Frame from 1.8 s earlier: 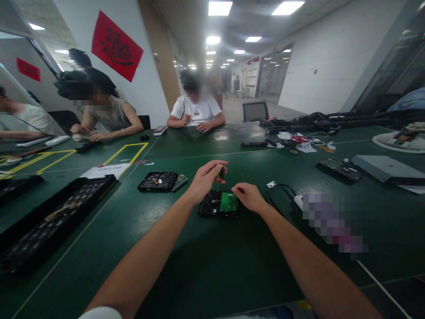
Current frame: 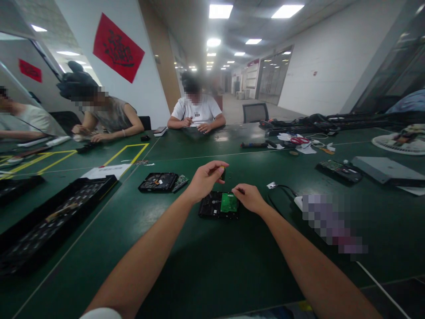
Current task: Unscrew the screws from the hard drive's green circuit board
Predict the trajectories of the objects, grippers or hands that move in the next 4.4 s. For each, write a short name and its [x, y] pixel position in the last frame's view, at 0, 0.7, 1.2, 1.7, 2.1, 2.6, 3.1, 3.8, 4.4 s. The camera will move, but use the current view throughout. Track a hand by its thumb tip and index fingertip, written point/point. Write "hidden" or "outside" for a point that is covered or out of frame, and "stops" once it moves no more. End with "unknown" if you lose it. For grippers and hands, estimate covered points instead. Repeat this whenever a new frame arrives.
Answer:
left hand: [225, 169]/[229, 166] [223, 168]/[229, 167] [225, 171]/[223, 170] [226, 172]/[226, 168] [230, 177]/[222, 173] [231, 178]/[227, 174] [227, 174]/[229, 168] [223, 173]/[228, 163] [223, 179]/[229, 161]

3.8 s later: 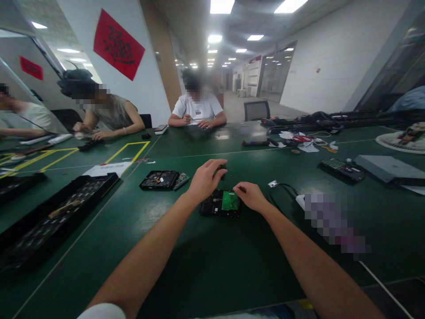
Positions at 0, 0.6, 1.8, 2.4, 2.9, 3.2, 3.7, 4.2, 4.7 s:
right hand: [235, 189]/[236, 194] [235, 188]/[236, 193] [235, 188]/[236, 193] [235, 188]/[235, 193] [235, 188]/[236, 193] [235, 188]/[235, 192] [240, 185]/[238, 184] [238, 189]/[237, 191] [238, 188]/[237, 191]

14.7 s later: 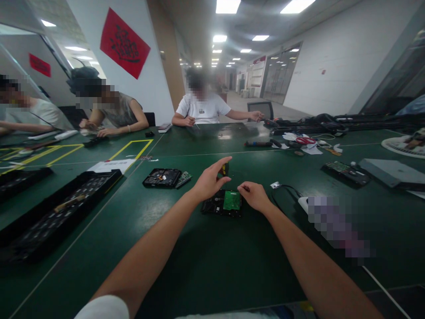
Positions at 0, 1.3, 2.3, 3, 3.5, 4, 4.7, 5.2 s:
left hand: [228, 178]/[231, 158] [227, 176]/[231, 157] [228, 177]/[235, 158] [229, 177]/[232, 157] [225, 174]/[228, 154] [226, 168]/[230, 156] [225, 163]/[230, 163] [228, 165]/[225, 164]

